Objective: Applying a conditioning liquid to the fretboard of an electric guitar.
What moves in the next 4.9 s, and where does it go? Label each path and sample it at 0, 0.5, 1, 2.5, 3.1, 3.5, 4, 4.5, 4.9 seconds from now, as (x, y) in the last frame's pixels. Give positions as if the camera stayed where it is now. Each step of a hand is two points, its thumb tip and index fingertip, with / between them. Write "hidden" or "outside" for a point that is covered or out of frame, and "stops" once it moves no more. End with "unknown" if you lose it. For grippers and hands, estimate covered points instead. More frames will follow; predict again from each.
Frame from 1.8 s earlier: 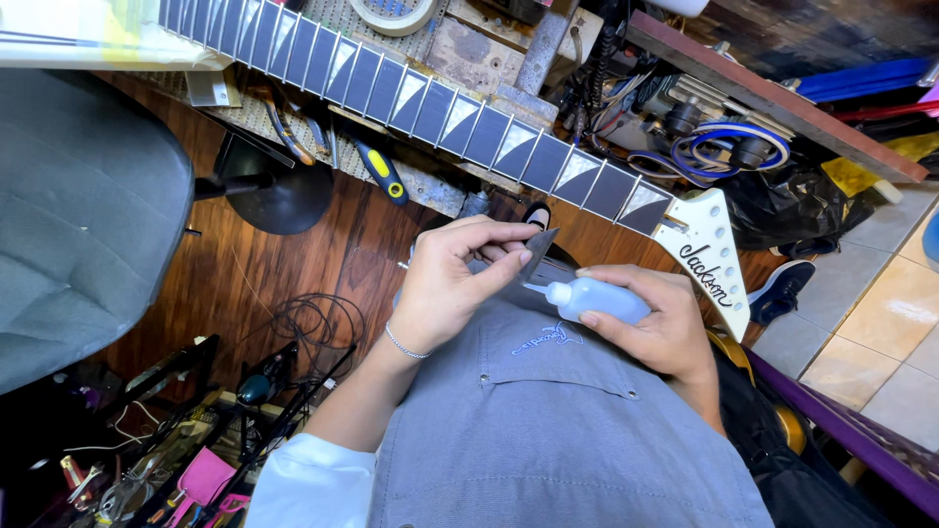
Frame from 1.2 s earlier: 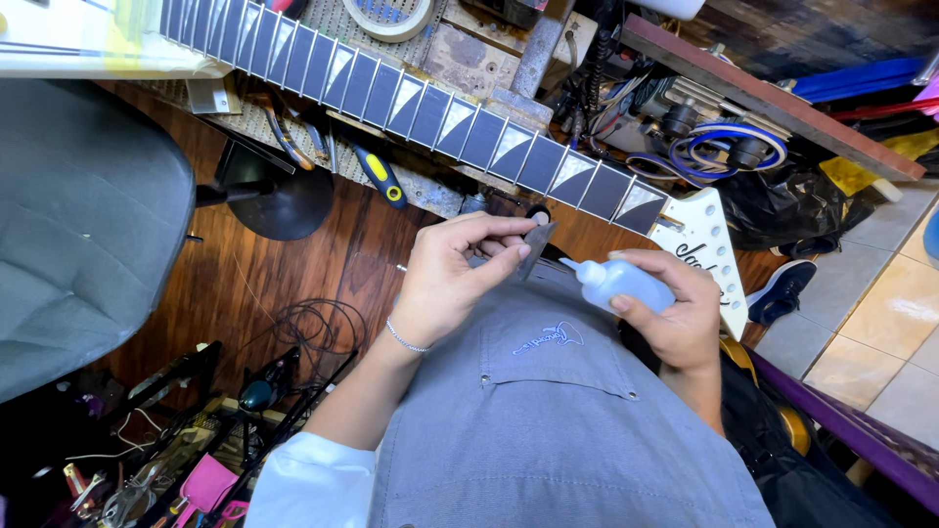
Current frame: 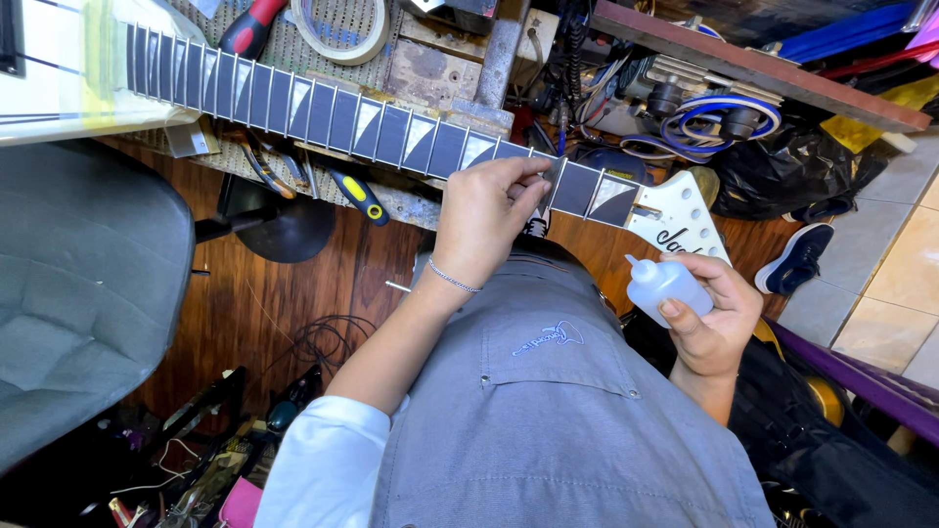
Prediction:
translucent plastic squeeze bottle: (668, 290) (674, 292) (674, 293) (669, 291) (670, 286) (660, 287) (624, 284) (586, 278) (565, 275)
gray metal utility blade: (552, 180) (554, 180) (545, 200) (538, 224) (527, 223) (511, 219) (503, 226) (483, 227) (473, 238)
left hand: (541, 184)/(547, 163) (544, 184)/(548, 163) (538, 204)/(545, 186) (532, 227)/(540, 211) (515, 237)/(522, 219) (503, 220)/(501, 196) (494, 231)/(490, 201) (475, 233)/(471, 209) (468, 241)/(469, 217)
right hand: (664, 295)/(677, 254) (671, 298)/(685, 255) (669, 301)/(684, 258) (667, 298)/(680, 256) (668, 294)/(676, 257) (658, 290)/(670, 249) (610, 293)/(622, 254) (568, 291)/(581, 244) (545, 281)/(564, 240)

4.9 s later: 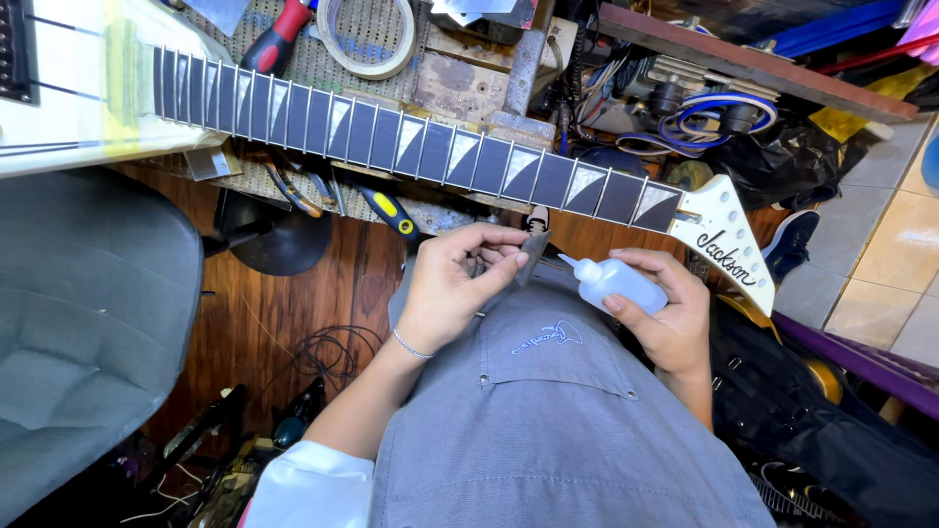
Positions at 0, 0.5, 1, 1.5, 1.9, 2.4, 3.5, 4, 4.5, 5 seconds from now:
translucent plastic squeeze bottle: (619, 286) (606, 279) (603, 277) (601, 275) (601, 277) (601, 278) (606, 280) (610, 279) (613, 279) (624, 294)
gray metal utility blade: (531, 255) (518, 255) (514, 255) (510, 251) (512, 250) (511, 252) (520, 252) (526, 249) (530, 248) (541, 213)
left hand: (527, 258)/(526, 234) (511, 257)/(513, 236) (506, 258)/(514, 237) (504, 250)/(512, 232) (504, 251)/(514, 233) (504, 253)/(512, 235) (512, 252)/(520, 234) (516, 251)/(524, 232) (519, 251)/(527, 232) (532, 216)/(538, 190)
right hand: (601, 293)/(614, 251) (589, 284)/(603, 244) (587, 278)/(600, 242) (583, 278)/(598, 241) (582, 279)/(600, 246) (584, 280)/(599, 245) (590, 282)/(606, 246) (595, 283)/(610, 249) (597, 283)/(612, 246) (606, 297)/(622, 261)

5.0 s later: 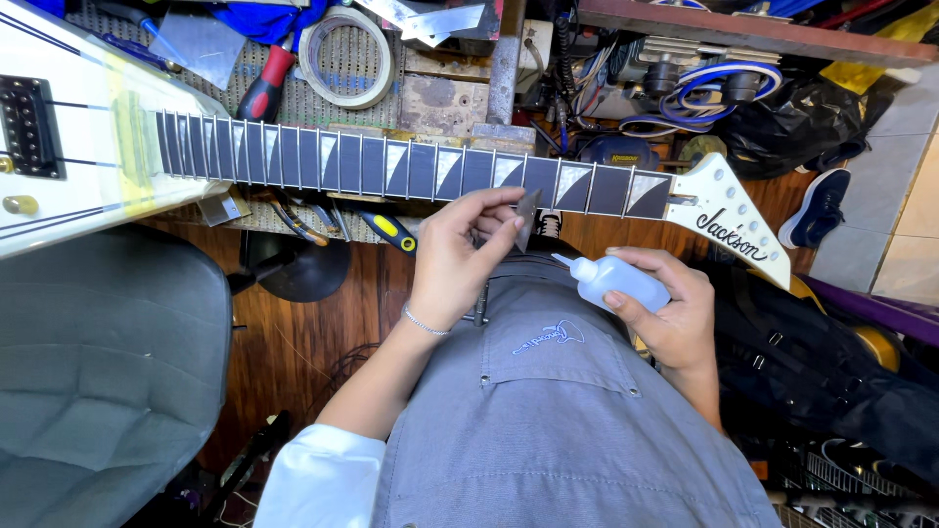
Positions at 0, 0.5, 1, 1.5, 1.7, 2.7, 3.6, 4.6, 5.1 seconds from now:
translucent plastic squeeze bottle: (621, 286) (648, 300) (670, 320) (680, 317) (682, 314) (691, 312) (682, 317) (664, 277) (645, 260)
gray metal utility blade: (525, 217) (548, 180) (549, 180) (549, 179) (549, 179) (553, 171) (544, 221) (542, 251) (566, 270)
left hand: (517, 221)/(519, 196) (539, 185)/(544, 161) (538, 183)/(543, 160) (540, 184)/(544, 160) (541, 184)/(545, 160) (544, 177)/(549, 153) (537, 231)/(545, 206) (541, 260)/(529, 232) (565, 283)/(549, 265)
right hand: (603, 291)/(615, 253) (633, 306)/(641, 268) (666, 331)/(664, 285) (679, 330)/(675, 287) (678, 328)/(675, 286) (684, 323)/(684, 281) (674, 330)/(675, 284) (614, 298)/(674, 223) (589, 274)/(680, 211)

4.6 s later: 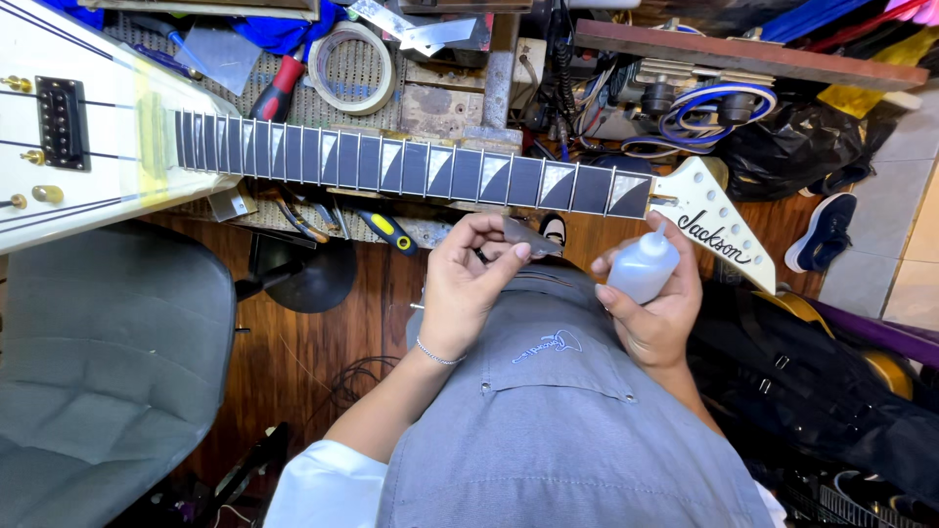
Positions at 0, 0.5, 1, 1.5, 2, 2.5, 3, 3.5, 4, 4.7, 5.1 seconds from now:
translucent plastic squeeze bottle: (643, 267) (623, 248) (655, 243) (653, 246) (665, 246) (674, 273) (686, 268) (681, 245) (655, 235) (627, 244) (635, 248)
gray metal utility blade: (525, 239) (548, 258) (572, 260) (569, 265) (580, 268) (584, 288) (583, 282) (493, 245) (459, 227) (428, 229) (438, 276)
metal vise T-handle: (418, 307) (418, 307) (418, 307) (462, 320) (454, 310) (454, 310) (454, 310) (454, 310) (454, 310) (454, 310) (438, 308)
left hand: (524, 248)/(513, 221) (546, 270)/(533, 253) (420, 292)/(415, 279) (454, 302)/(464, 293) (429, 276)/(432, 258) (586, 318)/(583, 302) (565, 287)/(561, 292) (488, 249)/(488, 263) (453, 230)/(451, 244) (417, 233)/(418, 247) (421, 278)/(423, 290)
right hand: (594, 286)/(653, 215) (570, 262)/(656, 200) (596, 257)/(687, 202) (598, 258)/(686, 208) (611, 260)/(699, 209) (617, 283)/(700, 228) (626, 282)/(708, 229) (628, 260)/(706, 212) (601, 249)/(676, 207) (578, 255)/(648, 216) (585, 263)/(654, 220)

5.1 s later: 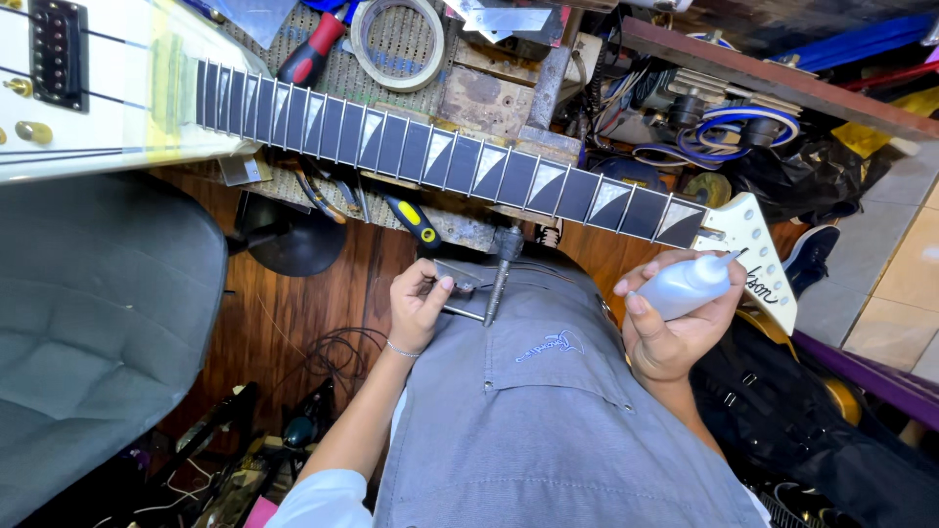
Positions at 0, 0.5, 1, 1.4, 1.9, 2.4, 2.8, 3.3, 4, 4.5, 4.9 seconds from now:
translucent plastic squeeze bottle: (685, 285) (700, 301) (685, 307) (655, 306) (660, 306) (669, 310) (658, 313) (627, 315) (637, 308) stops
gray metal utility blade: (461, 276) (486, 293) (482, 282) (517, 273) (474, 279) (515, 294) (522, 267) (558, 279) stops
metal vise T-handle: (462, 312) (497, 329) (498, 335) (498, 335) (488, 326) (521, 339) (532, 338) stops
left hand: (444, 276)/(443, 287) (481, 294)/(479, 304) (471, 283)/(463, 293) (517, 277)/(504, 283) (464, 271)/(461, 280) (514, 294)/(505, 304) (514, 268)/(506, 275) (552, 283)/(548, 260) (551, 287)/(555, 271) stops
right hand: (630, 291)/(709, 258) (647, 308)/(723, 274) (633, 316)/(706, 279) (605, 320)/(663, 279) (614, 323)/(667, 278) (625, 326)/(678, 282) (617, 334)/(662, 287) (615, 328)/(632, 271) (625, 316)/(638, 269) stops

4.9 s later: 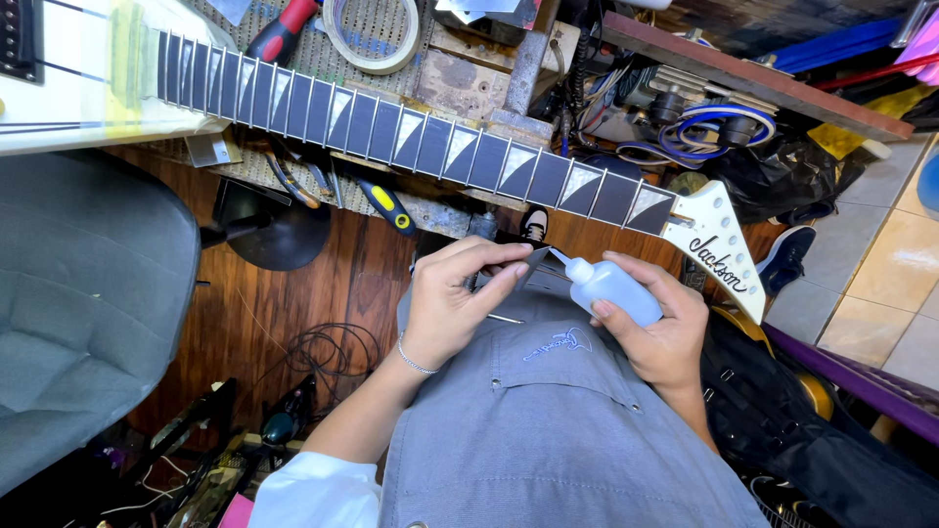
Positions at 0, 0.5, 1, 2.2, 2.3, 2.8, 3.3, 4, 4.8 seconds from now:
translucent plastic squeeze bottle: (613, 292) (612, 293) (613, 294) (606, 295) (604, 295) (596, 303) (593, 311) (589, 304) (591, 302)
left hand: (523, 267)/(530, 252) (523, 265)/(530, 251) (525, 266)/(531, 251) (522, 266)/(526, 247) (522, 266)/(526, 247) (519, 264)/(523, 246) (514, 259)/(518, 241) (515, 255)/(519, 239) (516, 247)/(520, 231)
right hand: (596, 302)/(608, 259) (592, 303)/(607, 259) (592, 303)/(607, 259) (586, 306)/(598, 262) (588, 303)/(599, 257) (578, 309)/(586, 266) (575, 321)/(579, 279) (575, 312)/(579, 270) (572, 311)/(577, 266)

